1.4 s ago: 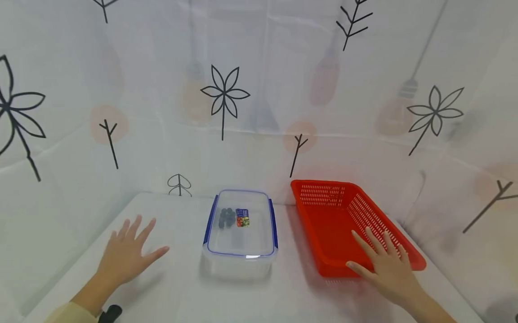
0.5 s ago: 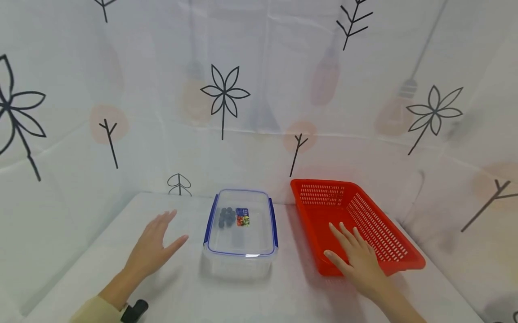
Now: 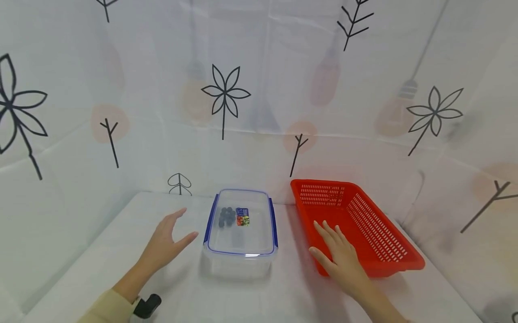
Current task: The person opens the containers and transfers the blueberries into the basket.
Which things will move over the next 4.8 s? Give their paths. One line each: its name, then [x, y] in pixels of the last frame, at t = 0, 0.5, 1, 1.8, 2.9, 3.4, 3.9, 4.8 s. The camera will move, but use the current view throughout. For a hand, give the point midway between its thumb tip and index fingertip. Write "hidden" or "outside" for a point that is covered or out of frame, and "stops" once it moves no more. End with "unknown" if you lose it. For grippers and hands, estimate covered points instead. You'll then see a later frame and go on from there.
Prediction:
clear plastic container with blue latches: [240, 236] [240, 236] [240, 236] [240, 235] [242, 247] stops
clear lid with blue rim and label: [241, 221] [241, 221] [241, 221] [242, 220] [243, 230] [244, 234] stops
left hand: [198, 222] [208, 222] [213, 223] [216, 224] [213, 234] [213, 236] [215, 236] [210, 244]
right hand: [319, 236] [302, 235] [290, 232] [282, 232] [286, 243] [287, 248] stops

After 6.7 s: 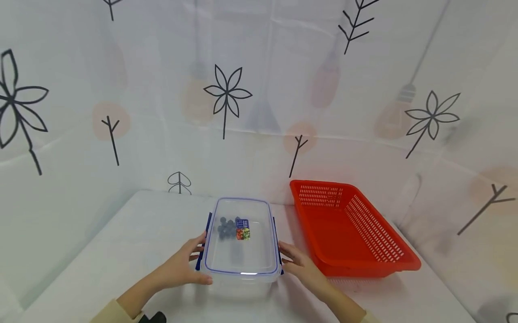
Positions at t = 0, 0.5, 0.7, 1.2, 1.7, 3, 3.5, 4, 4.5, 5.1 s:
clear lid with blue rim and label: [241, 233] [242, 233] [241, 233] [242, 231] [243, 227] [217, 212] [202, 210] [182, 210] [159, 216] [146, 234]
left hand: [217, 254] [218, 258] [218, 257] [218, 254] [219, 250] [187, 235] [168, 232] [146, 233] [117, 240] [102, 255]
right hand: [285, 254] [280, 261] [281, 262] [281, 258] [282, 254] [255, 239] [237, 237] [218, 239] [191, 249] [173, 268]

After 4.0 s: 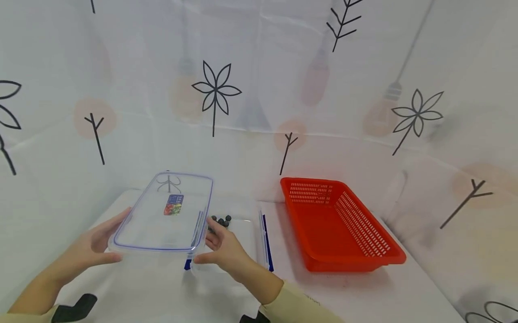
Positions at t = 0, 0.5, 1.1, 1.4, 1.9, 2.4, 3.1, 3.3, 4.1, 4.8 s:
clear lid with blue rim and label: [170, 209] [145, 215] [133, 234] [136, 240] [137, 247] stops
left hand: [133, 233] [101, 241] [86, 256] [92, 261] [97, 275] [98, 272] [141, 240] [160, 236] [203, 233] [206, 242]
right hand: [207, 238] [180, 248] [161, 268] [163, 272] [163, 277] [158, 275] [163, 275] [174, 273] [222, 257] [251, 230]

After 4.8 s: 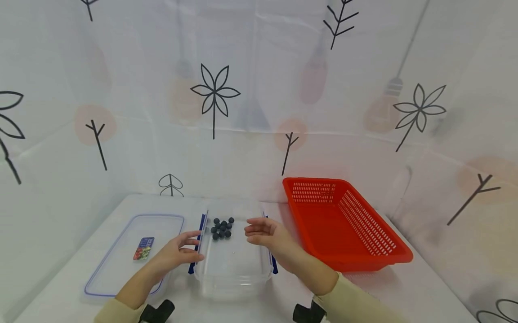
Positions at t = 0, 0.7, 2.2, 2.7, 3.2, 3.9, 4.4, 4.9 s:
blueberry: [227, 234] [227, 234] [227, 234] [227, 234] [226, 244] [220, 230] [224, 220] [253, 209]
right hand: [253, 231] [246, 211] [233, 224] [237, 233] [236, 245] [228, 233] [232, 225] [260, 213]

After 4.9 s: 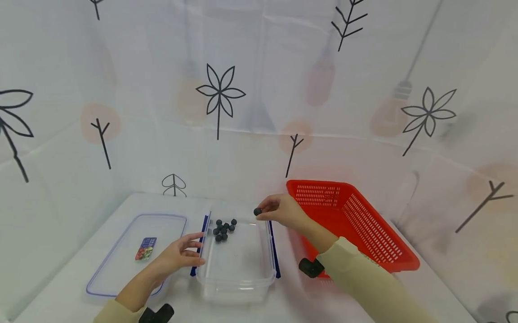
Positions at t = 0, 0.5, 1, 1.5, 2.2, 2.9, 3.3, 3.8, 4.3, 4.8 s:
blueberry: [257, 212] [287, 200] [309, 199] [325, 200] [330, 210] [315, 231] [315, 231] hidden hidden hidden
right hand: [264, 215] [294, 204] [316, 201] [334, 201] [339, 213] [341, 214] [333, 203] [316, 198] [299, 199] [280, 204]

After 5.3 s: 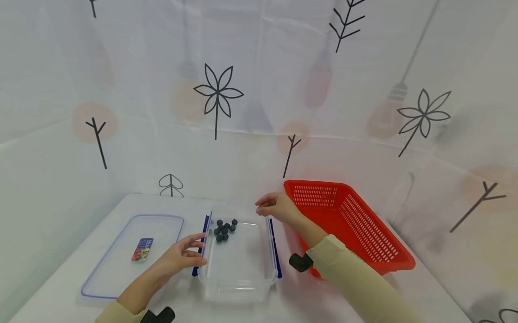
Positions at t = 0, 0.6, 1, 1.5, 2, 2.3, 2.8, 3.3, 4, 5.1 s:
blueberry: [232, 228] [232, 228] [232, 228] [232, 228] [232, 228] [232, 228] [233, 230] [231, 229] [236, 208] [292, 205]
right hand: [263, 208] [245, 211] [237, 212] [234, 218] [239, 226] [241, 229] [241, 233] [240, 231] [242, 210] [299, 208]

